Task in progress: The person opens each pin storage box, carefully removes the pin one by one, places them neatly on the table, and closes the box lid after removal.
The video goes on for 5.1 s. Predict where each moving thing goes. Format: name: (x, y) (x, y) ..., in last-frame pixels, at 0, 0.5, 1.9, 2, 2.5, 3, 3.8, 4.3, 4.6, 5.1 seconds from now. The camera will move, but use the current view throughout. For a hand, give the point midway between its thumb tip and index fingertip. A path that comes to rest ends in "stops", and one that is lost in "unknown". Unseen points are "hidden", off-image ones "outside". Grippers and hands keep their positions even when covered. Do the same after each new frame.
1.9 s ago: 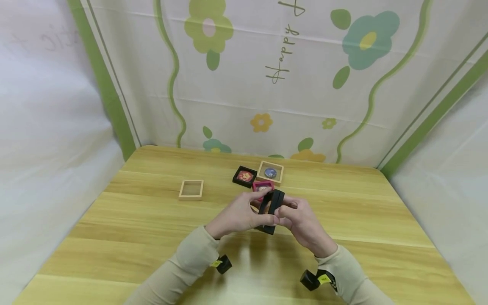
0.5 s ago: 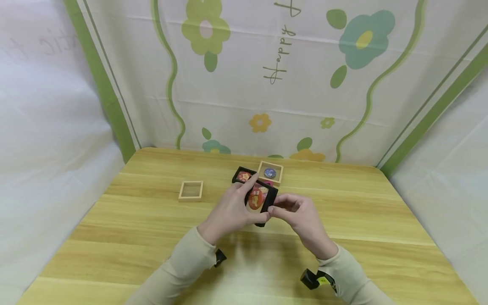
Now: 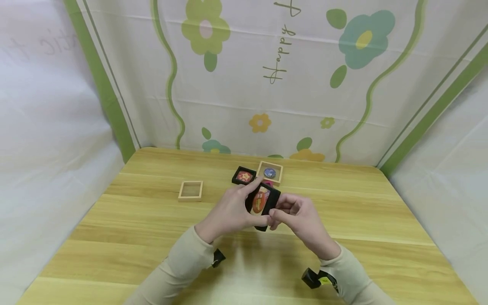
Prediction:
large black pin storage box: (262, 206) (266, 210) (263, 208) (263, 208) (260, 207) (257, 206) (268, 183) stops
round orange pin: (259, 203) (262, 207) (259, 207) (259, 207) (255, 206) (250, 204) (268, 182) stops
left hand: (269, 198) (271, 204) (266, 203) (266, 203) (263, 203) (260, 205) (259, 181) stops
right hand: (271, 216) (274, 217) (270, 212) (270, 211) (272, 211) (269, 204) (282, 195) (279, 197) stops

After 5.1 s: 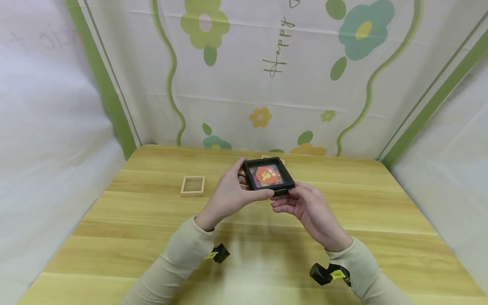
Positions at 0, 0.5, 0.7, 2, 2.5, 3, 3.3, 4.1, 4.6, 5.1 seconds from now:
large black pin storage box: (269, 176) (268, 175) (267, 177) (258, 184) (262, 185) (270, 191) (271, 192) (272, 193) (270, 190) (268, 188)
round orange pin: (267, 175) (266, 174) (264, 174) (258, 183) (262, 184) (270, 190) (270, 192) stops
left hand: (260, 174) (262, 175) (262, 174) (252, 168) (258, 169) (266, 176) (267, 178) (268, 179) (264, 175) (264, 176)
right hand: (282, 190) (281, 189) (281, 189) (273, 198) (279, 192) (275, 193) (275, 193) (273, 194) (277, 200) (277, 199)

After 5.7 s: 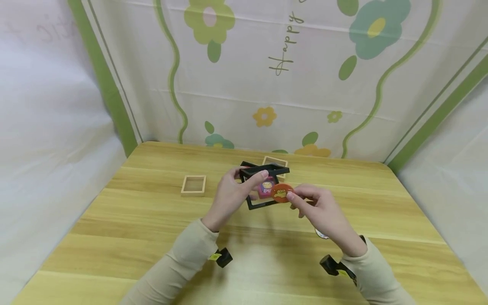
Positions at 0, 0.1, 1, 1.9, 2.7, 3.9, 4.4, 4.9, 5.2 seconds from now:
round orange pin: (282, 193) (285, 193) (304, 199) (308, 210) (308, 221) (309, 225) stops
right hand: (287, 199) (290, 197) (308, 201) (310, 211) (308, 221) stops

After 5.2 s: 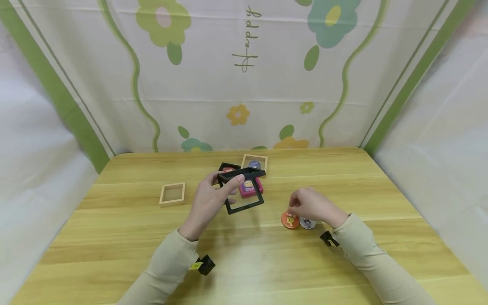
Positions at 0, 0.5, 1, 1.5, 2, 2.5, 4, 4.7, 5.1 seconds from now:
large black pin storage box: (242, 190) (242, 191) (233, 194) (212, 199) (212, 201) (217, 202) (200, 196) (199, 193) (198, 191)
left hand: (235, 175) (233, 175) (226, 178) (206, 183) (207, 187) (209, 192) (193, 188) (192, 198) (193, 202)

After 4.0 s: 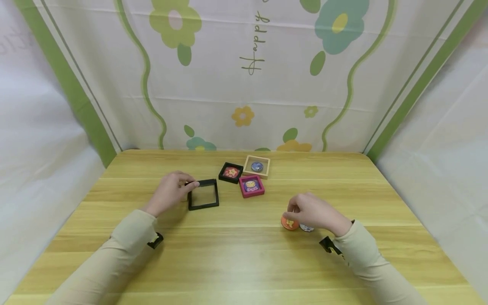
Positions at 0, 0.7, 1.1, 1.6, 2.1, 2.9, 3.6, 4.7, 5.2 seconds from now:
left hand: (196, 185) (195, 195) (195, 199) (196, 199) (196, 198) (197, 197) (197, 198) (240, 184) (255, 187)
right hand: (287, 219) (287, 220) (287, 220) (287, 220) (287, 221) (288, 222) (287, 220) (281, 201) (281, 201)

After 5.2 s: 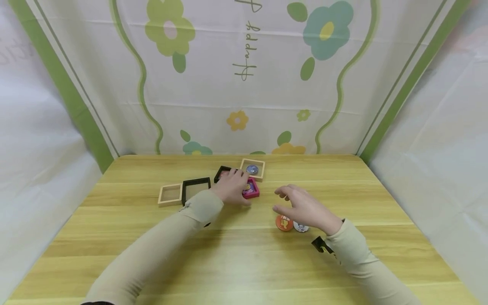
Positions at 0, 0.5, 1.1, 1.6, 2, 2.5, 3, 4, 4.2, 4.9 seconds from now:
pink box with purple pin: (249, 188) (251, 188) (252, 189) (254, 185) (255, 188) (262, 190) (266, 194) (266, 198) stops
left hand: (250, 189) (253, 189) (252, 193) (256, 188) (258, 185) (262, 186) (267, 192) (269, 200) stops
right hand: (275, 202) (275, 203) (276, 205) (276, 205) (271, 200) (269, 185) (268, 189) (268, 195) stops

